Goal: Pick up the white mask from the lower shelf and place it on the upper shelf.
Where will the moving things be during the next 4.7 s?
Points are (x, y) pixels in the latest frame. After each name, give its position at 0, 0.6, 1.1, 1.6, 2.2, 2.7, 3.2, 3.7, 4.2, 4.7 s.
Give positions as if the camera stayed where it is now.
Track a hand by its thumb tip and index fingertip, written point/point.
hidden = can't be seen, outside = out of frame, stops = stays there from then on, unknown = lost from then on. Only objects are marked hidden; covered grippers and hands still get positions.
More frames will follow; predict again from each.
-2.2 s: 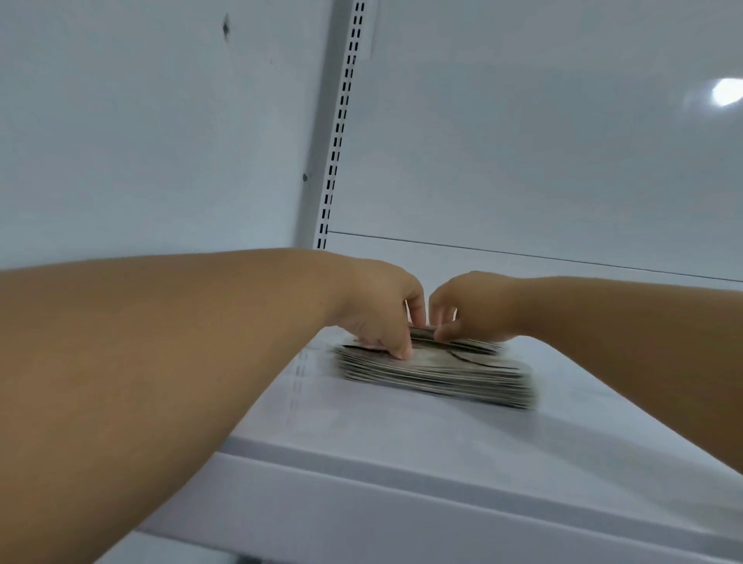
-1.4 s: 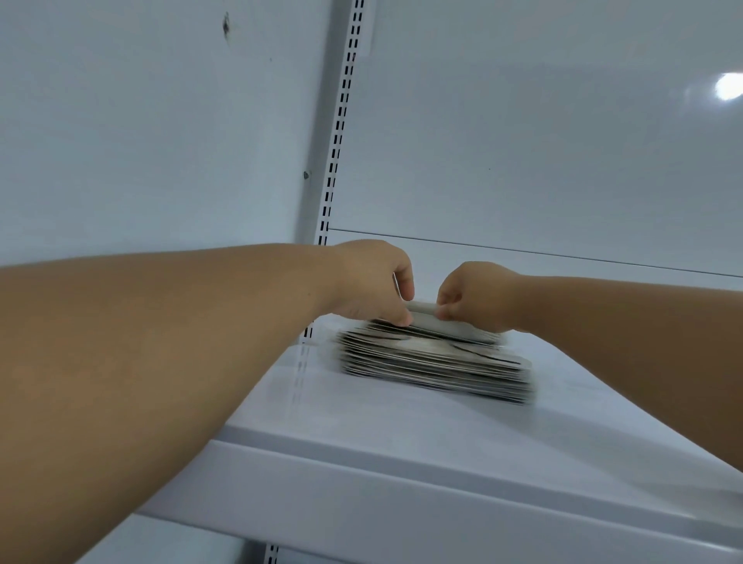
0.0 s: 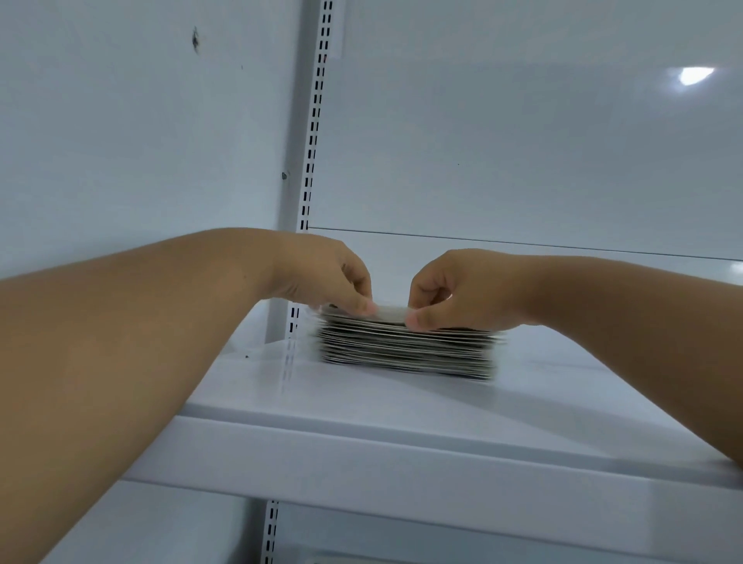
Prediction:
white mask with black ear loops: (401, 316) (407, 322) (408, 318) (408, 327) (406, 319) (406, 330) (410, 321) (407, 273) (392, 284) hidden
left hand: (384, 311)/(366, 315) (372, 341)/(373, 311) (396, 312)/(379, 307) (373, 315)/(376, 321) (373, 317)/(377, 316) (405, 311)/(372, 318) (381, 315)/(370, 313) (359, 251)/(366, 249) (339, 255)/(350, 233) (391, 293)/(391, 310)
right hand: (401, 321)/(417, 324) (420, 350)/(420, 326) (420, 293)/(419, 292) (431, 316)/(424, 331) (420, 318)/(423, 327) (409, 309)/(418, 324) (432, 317)/(443, 319) (453, 255)/(460, 245) (457, 273)/(455, 277) (437, 284)/(442, 284)

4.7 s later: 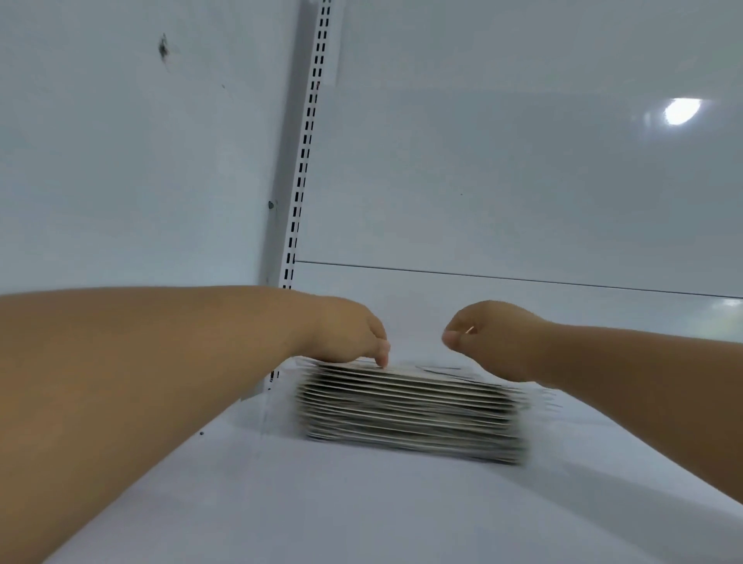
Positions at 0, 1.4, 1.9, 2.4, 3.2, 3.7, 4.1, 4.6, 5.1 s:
left hand: (390, 342)/(390, 361) (397, 349)/(387, 343) (387, 450)/(422, 352) (339, 420)/(285, 404) (372, 405)/(386, 344) (365, 428)/(391, 381) (394, 402)/(400, 373) (742, 416)/(723, 420) outside
right hand: (443, 329)/(448, 328) (434, 326)/(446, 352) (476, 446)/(466, 385) (485, 442)/(522, 415) (449, 406)/(464, 413) (454, 417)/(438, 387) (497, 369)/(462, 362) outside outside

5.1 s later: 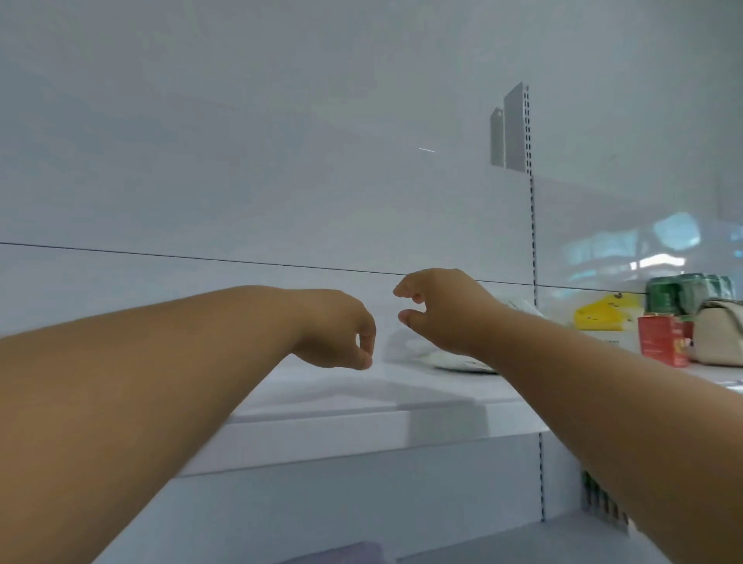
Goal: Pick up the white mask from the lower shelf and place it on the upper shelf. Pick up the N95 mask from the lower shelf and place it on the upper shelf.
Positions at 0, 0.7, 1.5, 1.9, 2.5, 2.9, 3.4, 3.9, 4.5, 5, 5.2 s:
N95 mask pack: (517, 308) (480, 316) (385, 252) (288, 264) (221, 264) (232, 272) (224, 279) (220, 323) (188, 371) (175, 372) (173, 372)
left hand: (372, 356)/(371, 358) (472, 362)/(465, 360) (369, 238)/(367, 242) (266, 226)/(265, 239) (111, 201)/(137, 234) (111, 220)/(141, 226) (103, 203)/(121, 231) (135, 255)/(132, 280) (133, 365)/(157, 354) (88, 371)/(119, 357) (100, 336)/(110, 340)
right hand: (400, 312)/(394, 290) (539, 342)/(535, 334) (460, 252)/(463, 234) (336, 236)/(321, 259) (227, 201)/(237, 247) (269, 216)/(263, 240) (251, 221)/(240, 238) (245, 268)/(239, 278) (159, 349)/(171, 351) (146, 362)/(178, 344) (147, 360)/(177, 345)

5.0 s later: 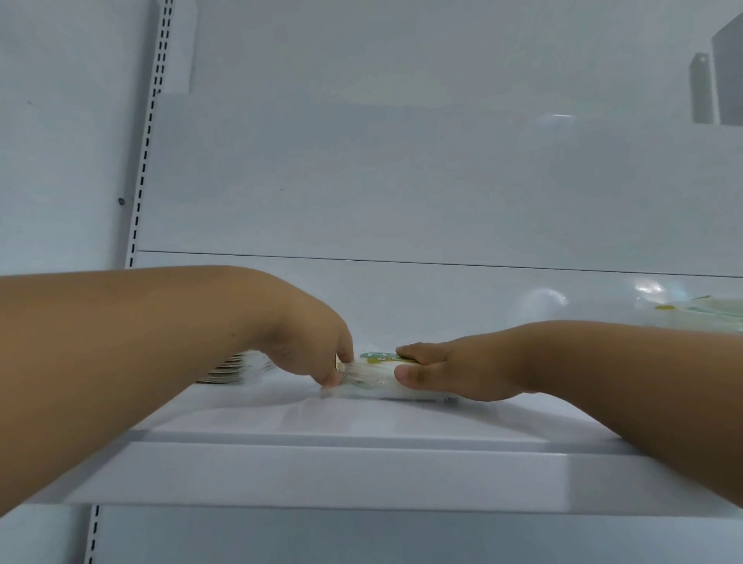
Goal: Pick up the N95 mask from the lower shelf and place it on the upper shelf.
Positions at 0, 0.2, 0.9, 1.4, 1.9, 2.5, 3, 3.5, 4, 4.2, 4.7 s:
N95 mask pack: (385, 376) (385, 374) (392, 371) (377, 355) (377, 354) (375, 354) (361, 351) (410, 361) stops
N95 mask pack: (708, 314) (708, 314) (708, 314) (708, 314) (708, 314) (708, 314) (708, 314) (708, 314) (708, 314) (708, 314) outside
left hand: (338, 372)/(348, 359) (338, 339)/(340, 342) (366, 345)/(381, 342) (360, 347)/(374, 352) (369, 348)/(371, 347) (371, 345)/(388, 347) (369, 329)/(386, 331) (479, 332)/(492, 340) (665, 343)/(664, 343) (697, 330)/(694, 328) (713, 310)/(722, 307)
right hand: (394, 368)/(396, 348) (393, 365)/(395, 349) (383, 358)/(392, 354) (378, 366)/(387, 356) (397, 341)/(397, 343) (402, 327)/(402, 328) (417, 314)/(412, 318) (509, 305)/(511, 309) (712, 338)/(715, 319) (740, 286)/(742, 298) outside

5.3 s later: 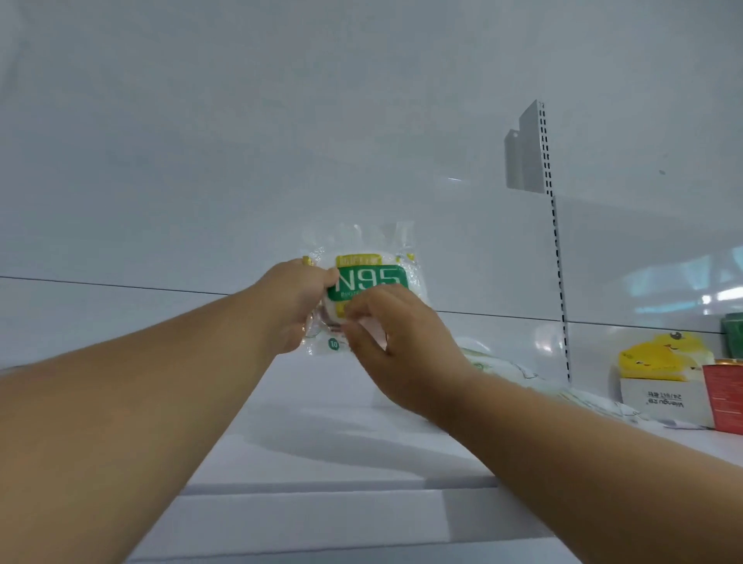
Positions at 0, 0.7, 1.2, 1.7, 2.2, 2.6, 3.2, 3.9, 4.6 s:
N95 mask pack: (363, 287) (124, 290) (130, 298) (112, 299) (126, 271) (125, 282) (165, 300) (217, 383) (221, 403)
left hand: (336, 277)/(337, 280) (33, 220)/(67, 255) (36, 226)/(59, 261) (12, 225)/(37, 263) (41, 237)/(82, 270) (25, 235)/(67, 262) (81, 252)/(97, 293) (168, 344)/(164, 343) (170, 377)/(141, 379)
right hand: (349, 319)/(353, 318) (217, 236)/(206, 276) (238, 258)/(223, 311) (200, 302)/(185, 325) (210, 262)/(213, 304) (222, 255)/(216, 302) (256, 271)/(241, 303) (272, 343)/(265, 346) (191, 368)/(218, 374)

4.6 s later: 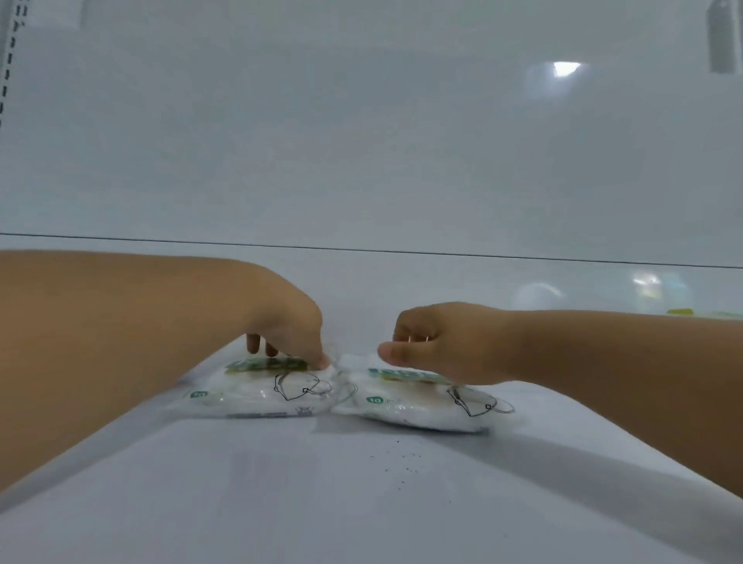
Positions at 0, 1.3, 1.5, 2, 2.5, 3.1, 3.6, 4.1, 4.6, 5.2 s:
N95 mask pack: outside outside outside outside outside (707, 253) (382, 196) (153, 243) (163, 267) (180, 344)
left hand: (328, 358)/(293, 359) (372, 353)/(375, 350) (429, 362)/(433, 356) (698, 341)/(677, 339) (703, 297)/(674, 317) (615, 245)/(593, 215) (213, 121)/(268, 162) outside/(74, 181) (11, 134)/(106, 209) (115, 246)/(109, 241)
right hand: (377, 350)/(399, 357) (427, 334)/(427, 339) (494, 322)/(491, 315) outside/(738, 279) outside outside/(724, 267) (530, 165)/(506, 215) (353, 169)/(340, 261) (366, 173)/(358, 265) (298, 264)/(315, 256)

